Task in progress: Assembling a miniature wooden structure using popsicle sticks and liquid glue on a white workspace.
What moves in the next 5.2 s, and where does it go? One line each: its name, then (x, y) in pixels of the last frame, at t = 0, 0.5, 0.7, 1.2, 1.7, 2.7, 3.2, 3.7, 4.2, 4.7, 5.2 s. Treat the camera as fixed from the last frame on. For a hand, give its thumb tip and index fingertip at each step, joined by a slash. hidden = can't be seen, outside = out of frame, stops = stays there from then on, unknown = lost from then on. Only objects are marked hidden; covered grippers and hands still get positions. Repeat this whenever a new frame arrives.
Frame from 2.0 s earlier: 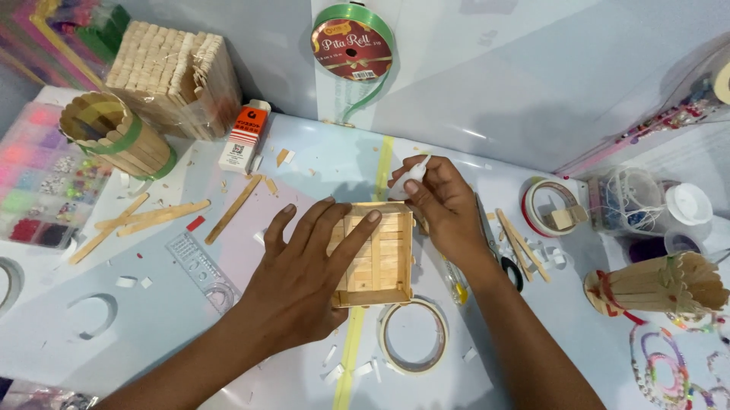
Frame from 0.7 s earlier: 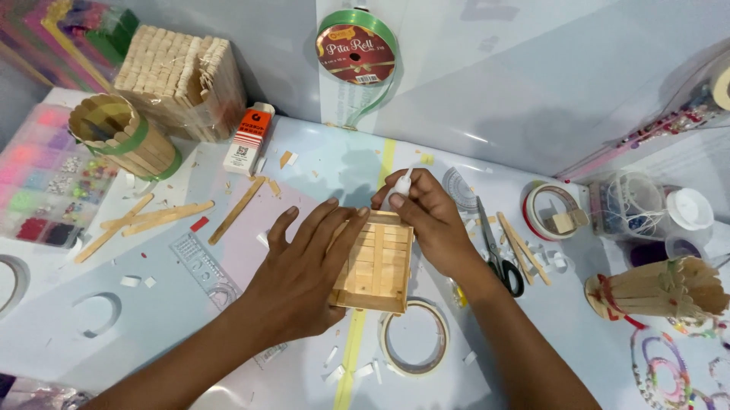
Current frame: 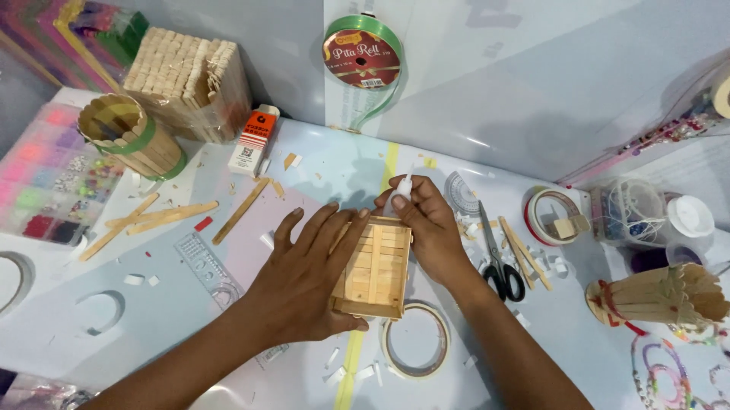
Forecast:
square popsicle-stick tray: (366, 265) (363, 266) (363, 265) (362, 265) (360, 264) (354, 241) (336, 233) (347, 231) (346, 217) stops
small white glue bottle: (400, 195) (402, 196) (403, 196) (403, 195) (416, 191) (418, 192) (412, 220) (410, 244) (411, 247) (410, 247) (401, 243)
left hand: (363, 333)/(363, 216) (375, 343)/(360, 211) (361, 252)/(350, 188) (331, 223)/(343, 213) (327, 226)/(338, 219) (335, 194)/(346, 202) (333, 202)/(359, 185) (346, 250)/(383, 211) (341, 239)/(361, 203) (337, 228)/(360, 200) (340, 230)/(361, 200)
right hand: (396, 199)/(392, 188) (396, 195)/(396, 187) (398, 193)/(398, 186) (402, 192)/(397, 181) (409, 189)/(408, 178) (409, 194)/(404, 180) (399, 221)/(398, 202) (400, 250)/(398, 236) (408, 255)/(397, 228) (403, 252)/(398, 232) (403, 243)/(393, 231)

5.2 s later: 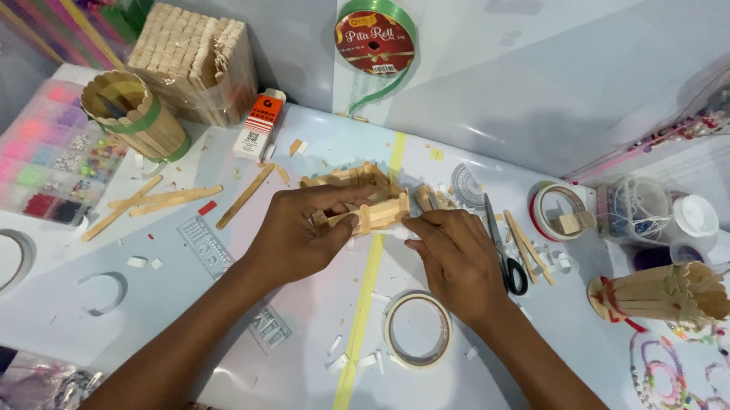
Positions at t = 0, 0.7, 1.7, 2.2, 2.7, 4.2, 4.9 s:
small white glue bottle: (411, 233) (402, 231) (400, 229) (433, 226) (412, 244) (412, 236) (415, 239)
right hand: (412, 234)/(403, 221) (407, 232)/(396, 221) (406, 230)/(395, 218) (418, 225)/(428, 218) (371, 231)/(399, 234) (375, 225)/(394, 233) (377, 228)/(395, 235)

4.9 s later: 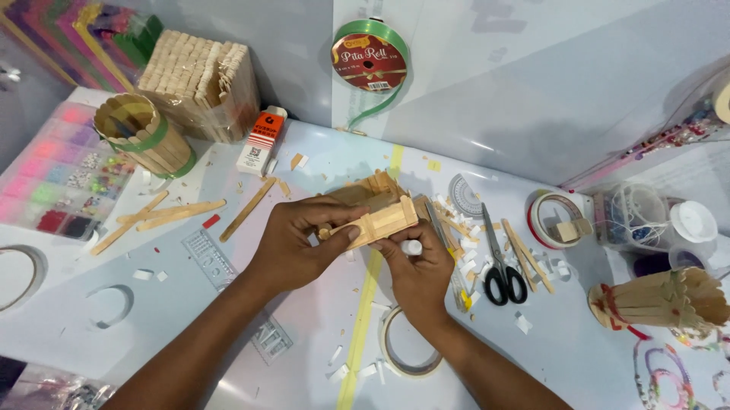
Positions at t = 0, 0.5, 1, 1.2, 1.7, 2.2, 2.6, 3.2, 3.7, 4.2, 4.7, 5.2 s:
square popsicle-stick tray: (365, 212) (366, 212) (368, 210) (367, 209) (367, 210) (367, 210) (365, 208) (360, 206) (353, 204) (366, 197) (373, 197) (366, 194)
small white glue bottle: (412, 247) (411, 248) (412, 247) (411, 248) (411, 248) (410, 248) (411, 247) (427, 240) (412, 243) (397, 263) (397, 260) (406, 253)
left hand: (354, 228)/(365, 207) (355, 231)/(365, 208) (356, 230)/(366, 207) (355, 231)/(365, 207) (357, 231)/(369, 208) (355, 231)/(365, 208) (355, 226)/(365, 203) (349, 224)/(357, 185) (347, 222)/(353, 176) (368, 210)/(380, 170) (383, 205)/(392, 172) (377, 217)/(397, 181)
right hand: (374, 237)/(392, 243) (375, 237)/(395, 246) (376, 236)/(393, 245) (377, 237)/(394, 246) (377, 236)/(395, 244) (377, 235)/(395, 243) (375, 235)/(394, 243) (389, 227)/(417, 192) (381, 237)/(398, 198) (361, 247)/(364, 238) (371, 237)/(369, 238) (382, 228)/(379, 229)

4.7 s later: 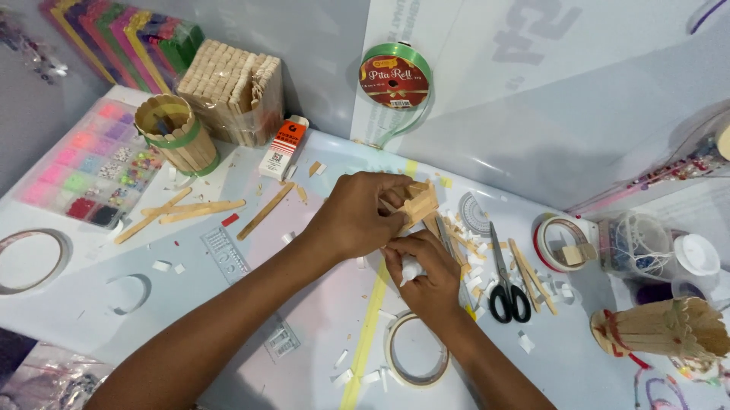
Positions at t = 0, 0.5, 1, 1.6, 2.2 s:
square popsicle-stick tray: (390, 206) (388, 202) (378, 196) (373, 194) (371, 202)
small white glue bottle: (411, 268) (420, 262) (419, 258) (413, 236) (405, 241)
left hand: (400, 215)/(409, 184) (398, 224)/(417, 192) (369, 226)/(395, 196) (354, 225)/(378, 198) (364, 237)/(378, 207)
right hand: (387, 244)/(386, 244) (398, 236)/(395, 237) (392, 240)/(394, 231) (410, 243)/(405, 220) (403, 244)/(397, 224)

